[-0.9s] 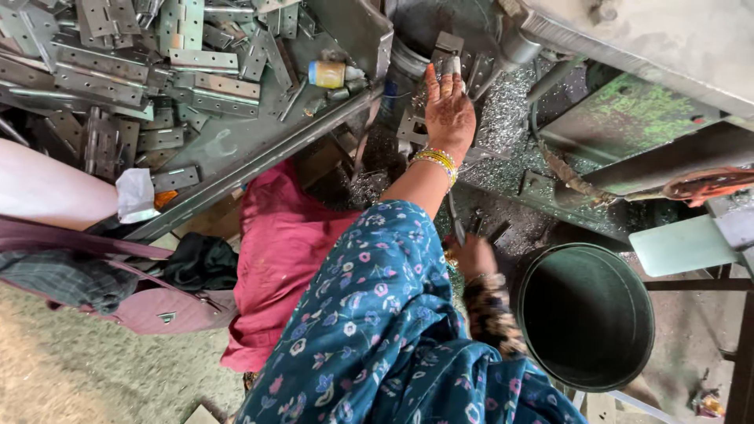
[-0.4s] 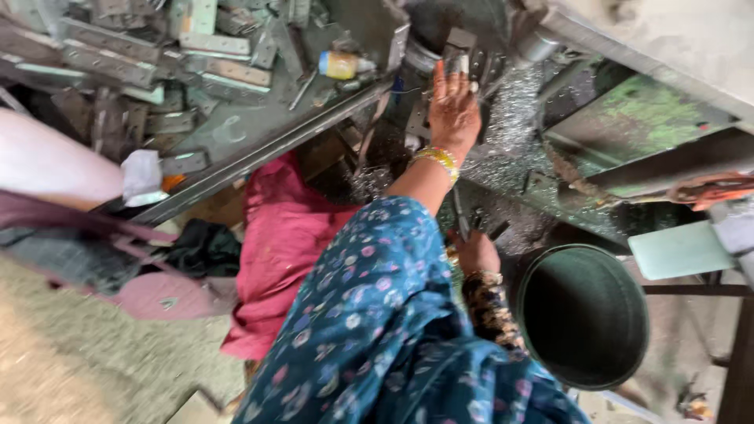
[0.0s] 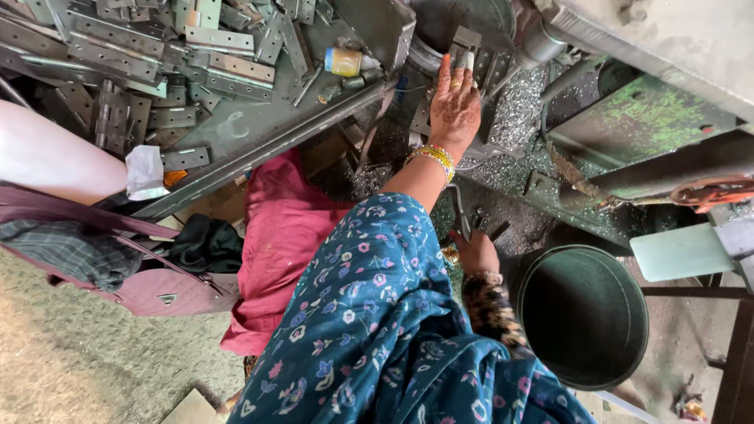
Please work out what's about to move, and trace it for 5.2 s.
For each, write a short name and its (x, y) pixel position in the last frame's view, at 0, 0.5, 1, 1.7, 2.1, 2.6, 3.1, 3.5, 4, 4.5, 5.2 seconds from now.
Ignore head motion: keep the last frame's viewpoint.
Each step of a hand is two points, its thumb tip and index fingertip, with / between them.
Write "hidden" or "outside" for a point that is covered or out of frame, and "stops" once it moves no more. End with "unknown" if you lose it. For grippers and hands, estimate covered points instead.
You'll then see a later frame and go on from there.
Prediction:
bent metal lever handle: (462, 219) (461, 219) (458, 219) (465, 209) (466, 212) (457, 221) (456, 220) (456, 218) (456, 219) (468, 208) (464, 204)
steel hinge: (296, 46) (296, 46) (296, 46) (291, 46) (463, 106) (461, 95) (460, 91) (462, 84) (465, 73) (475, 108) (463, 95)
left hand: (475, 92)/(468, 83) (474, 91)/(467, 80) (465, 105)/(470, 83) (284, 64)/(283, 54) (466, 124)/(462, 114) (467, 125)/(461, 115) (466, 121)/(462, 110) (472, 107)/(469, 91) (474, 95)/(472, 90) (469, 126)/(479, 104) (475, 130)/(468, 126)
right hand: (456, 229)/(469, 238) (450, 230)/(467, 238) (446, 239)/(457, 246) (458, 229)/(470, 235) (458, 227)/(463, 230) (446, 231)/(461, 241) (448, 230)/(460, 240) (448, 233)/(461, 242) (443, 237)/(455, 243) (481, 204)/(490, 204) (469, 210)/(485, 205)

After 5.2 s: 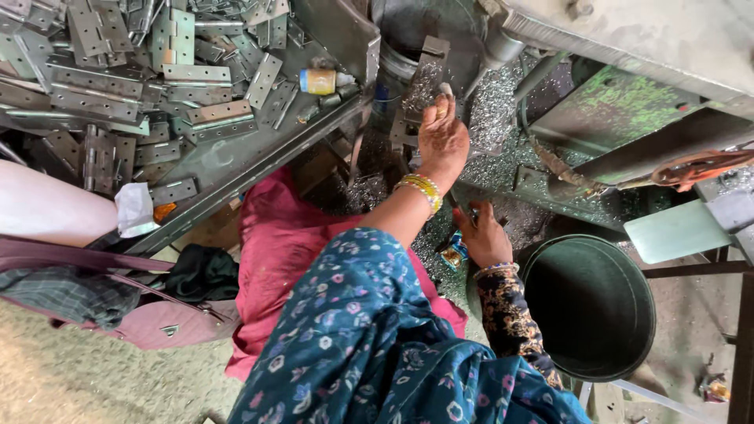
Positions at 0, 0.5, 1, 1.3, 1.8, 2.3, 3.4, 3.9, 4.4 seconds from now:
bent metal lever handle: (455, 206) (456, 211) (451, 210) (455, 207) (452, 204) (448, 224) (486, 190) stops
steel hinge: (442, 100) (438, 96) (440, 106) (440, 99) (436, 76) (436, 67) hidden hidden hidden
steel hinge: (263, 81) (263, 81) (263, 81) (263, 81) (263, 81) (263, 81) (229, 73) (293, 90) (405, 166)
left hand: (457, 133)/(451, 129) (456, 124)/(445, 104) (443, 134)/(439, 120) (445, 128)/(441, 122) (450, 108)/(446, 101) (459, 96)/(454, 81) (243, 77)/(244, 74) (283, 87)/(285, 85) (399, 178)/(399, 170)
right hand: (461, 211)/(477, 205) (472, 217)/(475, 242) (462, 219)/(466, 245) (465, 220)/(468, 237) (462, 221)/(463, 245) (454, 237)/(454, 240) (436, 192)/(451, 172) (449, 195)/(457, 179) (399, 195)/(412, 166)

